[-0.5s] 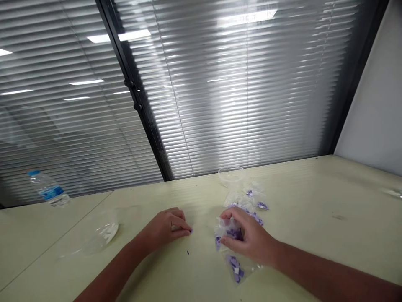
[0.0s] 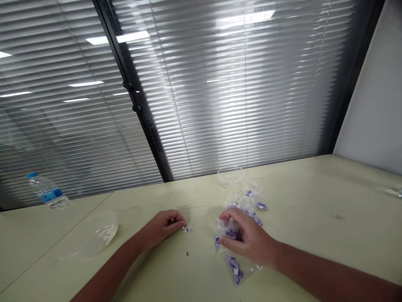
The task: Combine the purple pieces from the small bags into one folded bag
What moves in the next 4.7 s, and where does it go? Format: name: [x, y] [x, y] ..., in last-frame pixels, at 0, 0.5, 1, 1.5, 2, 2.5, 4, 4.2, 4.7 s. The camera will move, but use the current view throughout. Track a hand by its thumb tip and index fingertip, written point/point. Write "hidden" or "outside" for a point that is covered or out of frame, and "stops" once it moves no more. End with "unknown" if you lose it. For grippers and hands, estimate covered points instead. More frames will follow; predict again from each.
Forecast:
bunch of tiny purple and white pieces: [185, 228] [187, 229] [189, 228] [197, 234] [185, 229] hidden [188, 227] [195, 221] [192, 224]
left hand: [186, 223]/[183, 229] [187, 234]/[188, 231] [184, 228]/[181, 235] [213, 229]/[207, 240] [202, 227]/[205, 230] [205, 245]/[208, 248] [187, 217]/[178, 229] [197, 214]/[188, 229] [204, 220]/[195, 239]
right hand: [224, 242]/[222, 222] [224, 243]/[222, 223] [224, 242]/[222, 224] [224, 246]/[220, 225] [224, 240]/[223, 223] [222, 244]/[222, 229] [222, 244]/[222, 228] [222, 246]/[221, 228] [223, 251]/[220, 229]

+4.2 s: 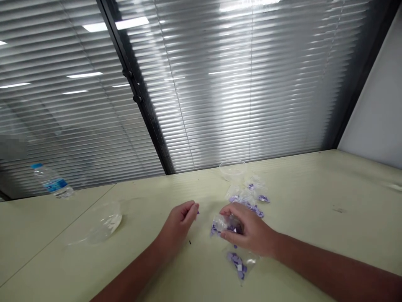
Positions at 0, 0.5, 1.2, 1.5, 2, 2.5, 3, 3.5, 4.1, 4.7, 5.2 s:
bunch of tiny purple and white pieces: [197, 212] [194, 215] [190, 218] [190, 217] hidden hidden hidden hidden hidden hidden hidden
left hand: [199, 205]/[191, 219] [206, 211]/[197, 229] [189, 221]/[191, 217] [191, 217]/[191, 220] [209, 215]/[207, 223] [201, 211]/[203, 216] [194, 211]/[190, 217] [192, 215]/[192, 217] [193, 215]/[192, 219] [194, 217]/[192, 222] [193, 218]/[194, 222]

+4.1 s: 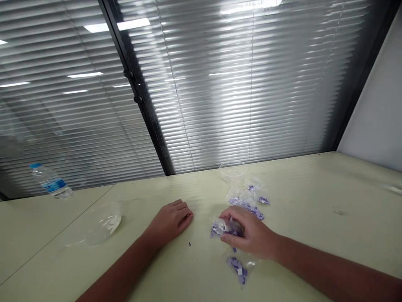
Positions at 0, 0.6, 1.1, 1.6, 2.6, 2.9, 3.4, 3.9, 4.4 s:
left hand: [192, 216]/[191, 220] [193, 219]/[191, 223] [192, 219]/[193, 224] [191, 218]/[190, 222] [208, 216]/[210, 224] [212, 224]/[209, 234] [218, 230]/[219, 239] [199, 211]/[201, 215] [194, 234]/[196, 202]

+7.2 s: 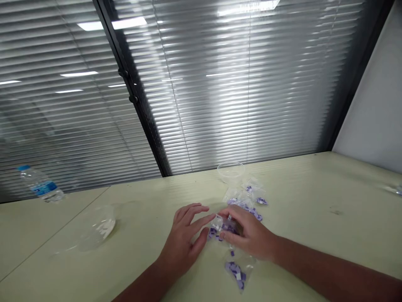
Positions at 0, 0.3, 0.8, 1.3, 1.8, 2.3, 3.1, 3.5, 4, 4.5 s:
small clear zip bag of purple pieces: [224, 226] [221, 228] [218, 228] [224, 237] [218, 231] [216, 230] [215, 231] [215, 234] [216, 234] [216, 227]
left hand: [205, 228]/[216, 216] [214, 236]/[215, 221] [211, 232]/[214, 234] [214, 238]/[217, 239] [212, 234]/[215, 228] [211, 231]/[212, 231] [212, 237]/[213, 239] [213, 243]/[214, 246] [214, 245]/[216, 248] [212, 232]/[212, 236]
right hand: [222, 235]/[220, 220] [222, 232]/[221, 232] [224, 228]/[227, 238] [223, 239]/[219, 236] [224, 231]/[222, 234] [226, 229]/[224, 225] [227, 233]/[226, 233] [226, 241]/[225, 240] [227, 244]/[226, 244] [227, 227]/[226, 228]

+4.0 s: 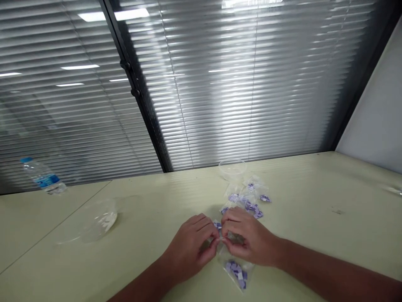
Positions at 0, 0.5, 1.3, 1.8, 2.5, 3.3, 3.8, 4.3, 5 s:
small clear zip bag of purple pieces: [219, 230] [219, 223] [217, 215] [212, 198] stops
small clear zip bag of purple pieces: [218, 243] [218, 243] [216, 239] [219, 230] [219, 229] [218, 229] [219, 230] [217, 230] [213, 224]
left hand: [215, 241]/[217, 244] [213, 228]/[213, 232] [222, 268]/[222, 243] [213, 234]/[215, 236] [214, 232]/[216, 232] [212, 234]/[213, 239] [215, 237]/[218, 239] [211, 239]/[214, 240] [213, 235]/[214, 230]
right hand: [227, 240]/[227, 240] [228, 224]/[227, 225] [229, 223]/[227, 223] [236, 231]/[224, 226] [226, 229]/[227, 230] [225, 234]/[226, 233] [225, 236]/[226, 237] [225, 236]/[225, 234] [227, 228]/[222, 220]

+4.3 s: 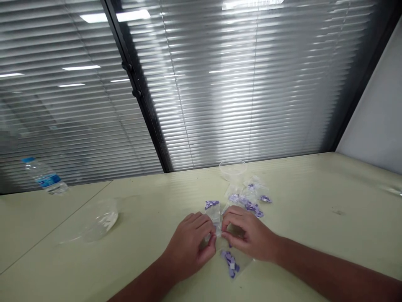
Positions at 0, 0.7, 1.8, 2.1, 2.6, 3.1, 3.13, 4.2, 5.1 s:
small clear zip bag of purple pieces: [217, 229] [213, 223] [206, 209] stops
small clear zip bag of purple and white pieces: [232, 263] [232, 263] [218, 224] [218, 228] [219, 229] [221, 228] [221, 228] [217, 220] [217, 230]
left hand: [211, 238]/[214, 240] [213, 235]/[214, 230] [208, 227]/[210, 232] [216, 237]/[216, 234] [214, 235]/[214, 239] [214, 235]/[216, 238] [214, 235]/[216, 238] [209, 225]/[208, 230] [213, 243]/[212, 248]
right hand: [225, 236]/[225, 234] [227, 228]/[222, 220] [227, 230]/[225, 227] [228, 229]/[227, 231] [225, 235]/[228, 233] [225, 236]/[227, 237] [224, 237]/[227, 237] [228, 223]/[228, 226] [225, 233]/[221, 227]

